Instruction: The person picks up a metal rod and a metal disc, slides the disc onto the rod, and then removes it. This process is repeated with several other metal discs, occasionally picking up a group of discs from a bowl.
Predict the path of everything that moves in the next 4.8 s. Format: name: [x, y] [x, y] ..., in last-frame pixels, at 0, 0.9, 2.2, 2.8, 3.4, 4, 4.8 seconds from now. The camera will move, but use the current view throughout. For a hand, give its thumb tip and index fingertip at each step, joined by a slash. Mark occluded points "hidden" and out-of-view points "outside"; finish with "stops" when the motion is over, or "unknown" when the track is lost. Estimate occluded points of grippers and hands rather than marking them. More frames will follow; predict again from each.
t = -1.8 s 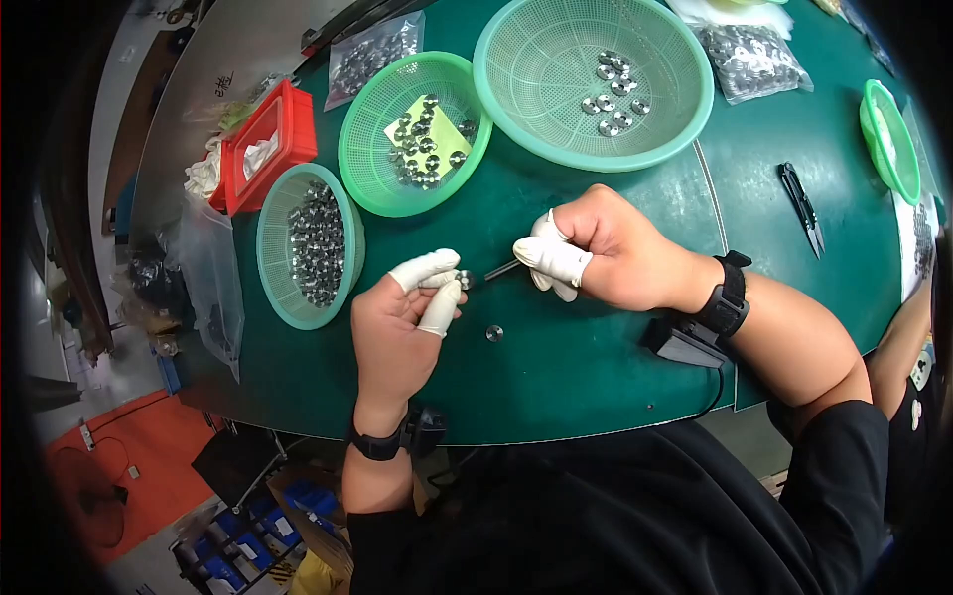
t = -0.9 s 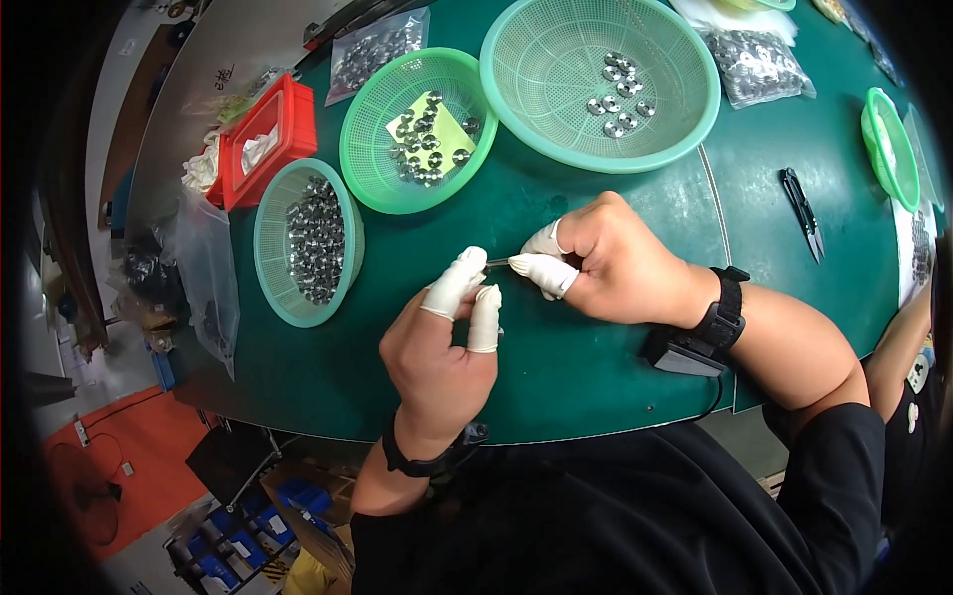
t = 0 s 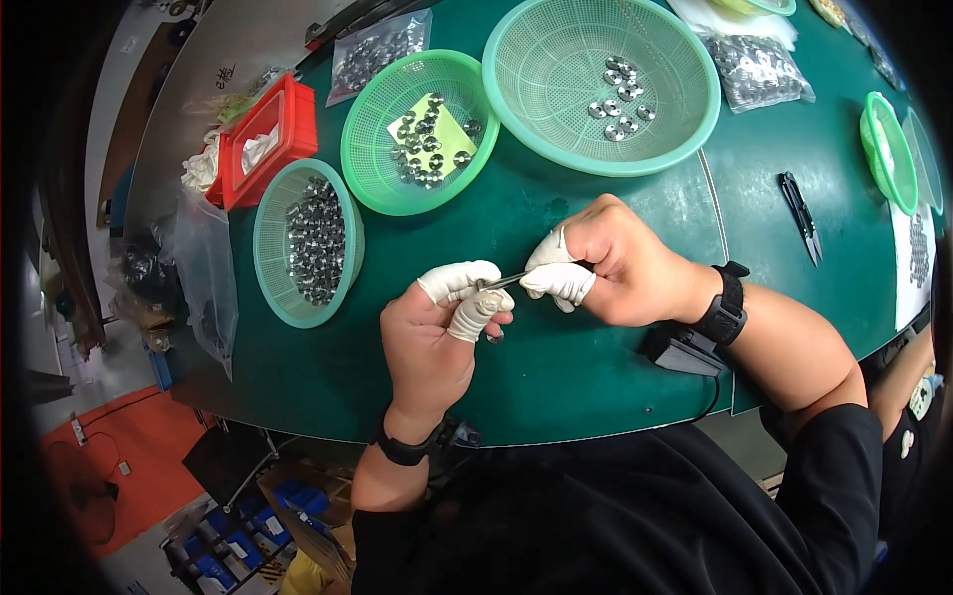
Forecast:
thin metal rod: [506, 281] [519, 292] [517, 273] [521, 248] [516, 237] [513, 247] [519, 260]
shiny metal disc: [482, 287] [514, 296] hidden hidden hidden hidden hidden
shiny metal disc: [494, 336] hidden hidden [496, 267] [491, 248] [489, 257] [504, 265]
left hand: [496, 295]/[489, 272] [491, 282]/[533, 278] [485, 342]/[500, 318] [477, 268]/[458, 225] [484, 256]/[478, 223] [500, 268]/[485, 237] [512, 272]/[502, 246]
right hand: [536, 284]/[541, 289] [537, 288]/[571, 289] [534, 256]/[577, 274] [536, 220]/[555, 268] [540, 210]/[553, 262] [532, 229]/[546, 269] [534, 244]/[566, 289]

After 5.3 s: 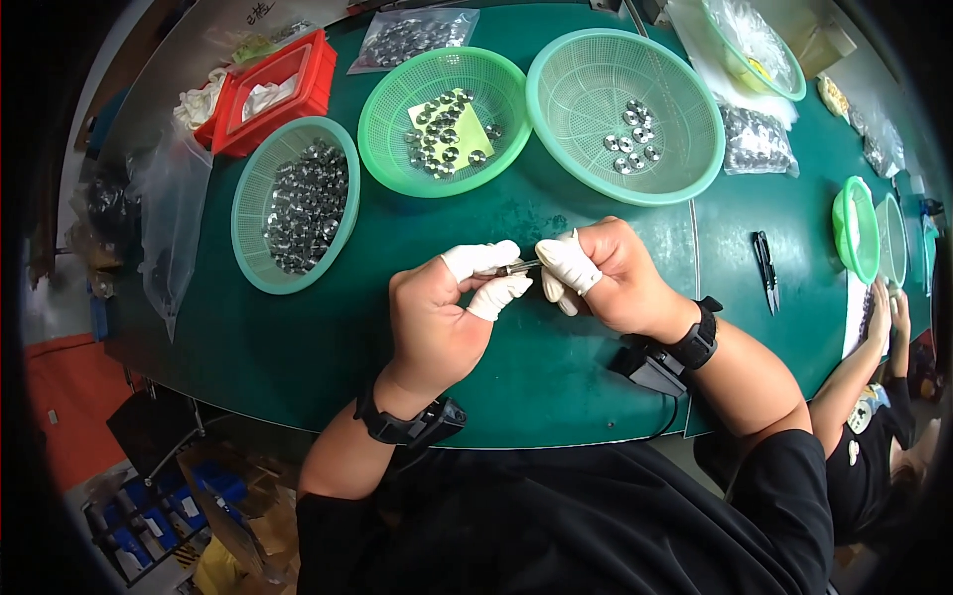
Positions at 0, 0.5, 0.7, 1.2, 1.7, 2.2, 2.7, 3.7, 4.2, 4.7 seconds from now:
thin metal rod: [524, 266] [539, 277] [543, 285] [543, 270] [526, 274] [529, 276] [524, 285] stops
shiny metal disc: [511, 269] [520, 287] [530, 295] hidden hidden hidden hidden hidden hidden hidden
left hand: [519, 280]/[508, 251] [529, 292]/[519, 270] [541, 301]/[520, 288] [528, 269]/[519, 311] [507, 264]/[500, 316] [463, 224]/[457, 201] [284, 198]/[284, 167] [308, 196]/[322, 163] [314, 220]/[312, 171] [332, 242]/[342, 173]
right hand: [542, 249]/[566, 303] [553, 249]/[573, 303] [550, 256]/[570, 303] [550, 260]/[556, 298] [542, 263]/[551, 303] [546, 249]/[567, 304] [540, 261]/[563, 309] [538, 266]/[556, 310] stops

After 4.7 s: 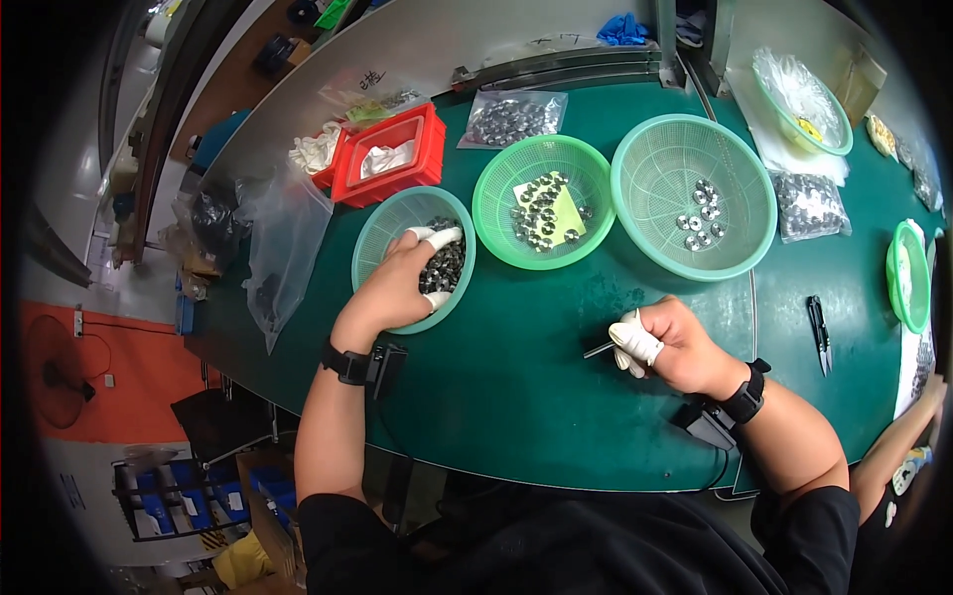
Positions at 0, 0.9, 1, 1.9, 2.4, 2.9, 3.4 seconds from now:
thin metal rod: [600, 350] hidden hidden [614, 303] [612, 306] [612, 303] hidden
handful of metal discs: hidden [411, 270] [406, 267] [580, 323] [578, 344] stops
left hand: [442, 295]/[453, 238] [423, 284]/[426, 264] [418, 281]/[420, 264] [577, 357]/[590, 345] [566, 370]/[587, 353] [564, 348]/[576, 325] [562, 328]/[571, 306]

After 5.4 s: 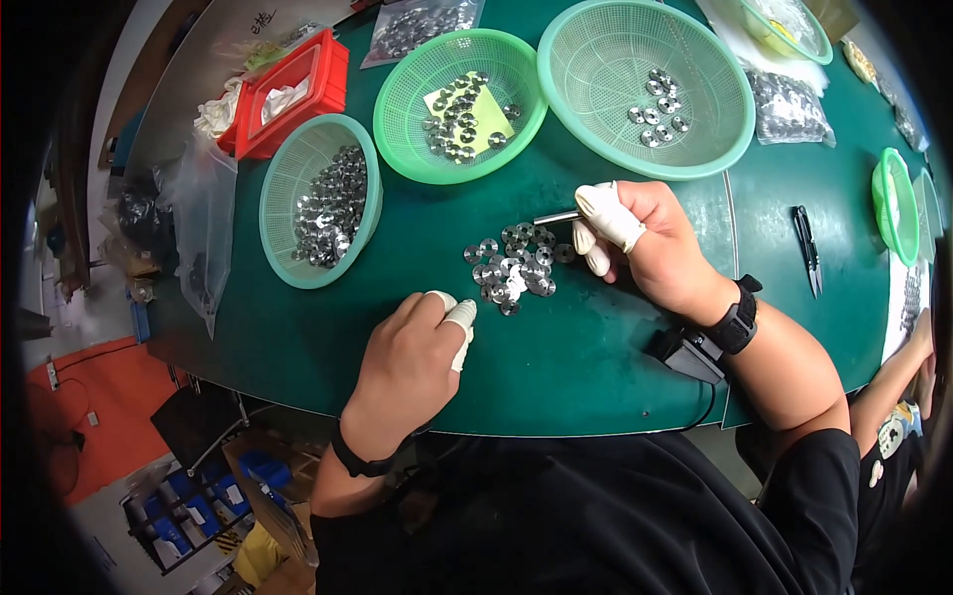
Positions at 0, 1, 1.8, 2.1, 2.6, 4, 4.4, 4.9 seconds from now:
thin metal rod: hidden [561, 215] [567, 230] [569, 221] [569, 220] [566, 239] [562, 264] [573, 233]
shiny metal disc: hidden [535, 219] [545, 242] [545, 231] [543, 230] [558, 238] [549, 256] [550, 237]
left hand: [456, 339]/[467, 308] [520, 224]/[534, 190] [529, 240]/[545, 211] [532, 240]/[549, 204] [536, 248]/[546, 202] [557, 256]/[562, 207] [541, 248]/[569, 208] [548, 246]/[559, 227]

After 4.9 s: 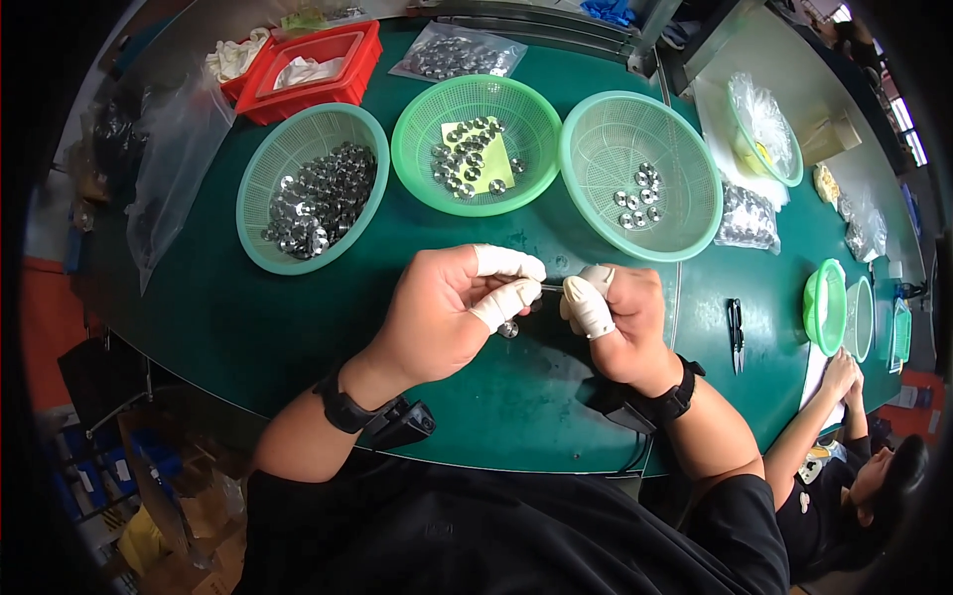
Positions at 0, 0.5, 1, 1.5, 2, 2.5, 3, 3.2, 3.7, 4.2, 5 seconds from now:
thin metal rod: [552, 287] [546, 277] [538, 280] [535, 280] [535, 263] [534, 268] [545, 419] [539, 418] [536, 375] [548, 315] [533, 261]
shiny metal disc: hidden hidden hidden hidden [513, 257] [501, 265] [602, 249] [604, 256] hidden hidden [522, 251]
left hand: [530, 293]/[543, 279] [465, 196]/[477, 167] [484, 324]/[498, 305] [477, 298]/[489, 287] [501, 262]/[512, 248] [495, 269]/[505, 253] [536, 293]/[574, 268] [556, 287]/[595, 269] [513, 282]/[543, 258] [508, 278]/[542, 249] [509, 261]/[507, 212]
right hand: [565, 291]/[574, 318] [571, 270]/[579, 316] [566, 272]/[571, 316] [562, 271]/[568, 317] [560, 263]/[555, 305] [557, 271]/[557, 311] [550, 393]/[576, 410] [545, 400]/[571, 415] [551, 357]/[573, 386] [568, 306]/[571, 345] [554, 275]/[549, 297]

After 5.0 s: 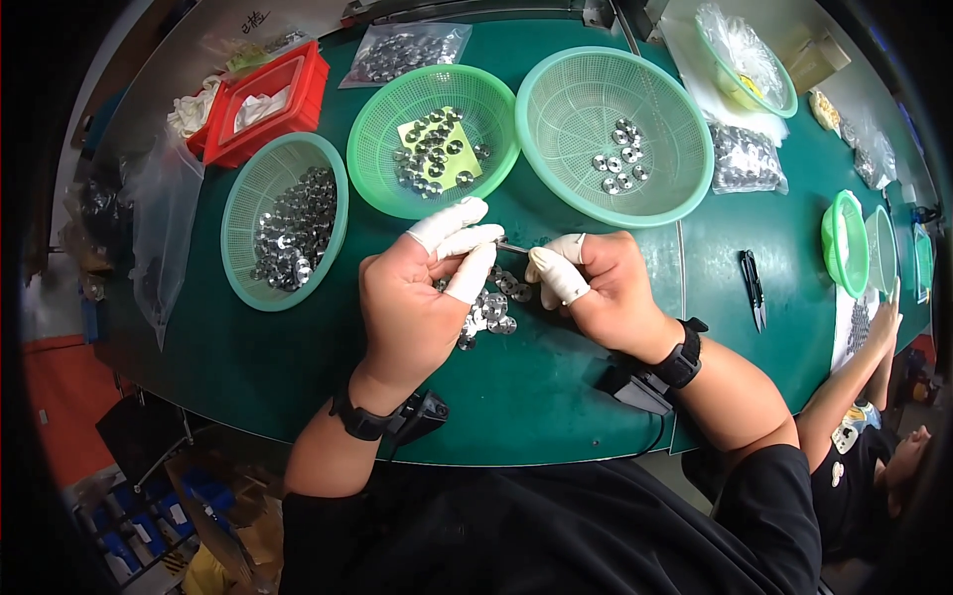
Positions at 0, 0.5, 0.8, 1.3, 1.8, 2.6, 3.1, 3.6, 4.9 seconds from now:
thin metal rod: [514, 248] [517, 239] [516, 244] [513, 271] [512, 271] [522, 280] [529, 302] [523, 320] [506, 262]
shiny metal disc: [496, 242] [500, 239] [497, 242] [494, 270] [492, 270] [509, 277] [508, 296] hidden hidden
left hand: [486, 254]/[475, 204] [496, 267]/[493, 225] [491, 265]/[484, 220] [489, 292]/[494, 251] [490, 287]/[494, 249] [504, 276]/[517, 238] [501, 260]/[549, 274] [518, 108]/[555, 102] [473, 267]/[479, 249]
right hand: [537, 260]/[538, 283] [536, 253]/[534, 266] [540, 253]/[534, 273] [539, 277]/[536, 303] [538, 276]/[535, 301] [541, 276]/[569, 315] [553, 308]/[601, 324] [533, 300]/[571, 326] [531, 258]/[540, 294]

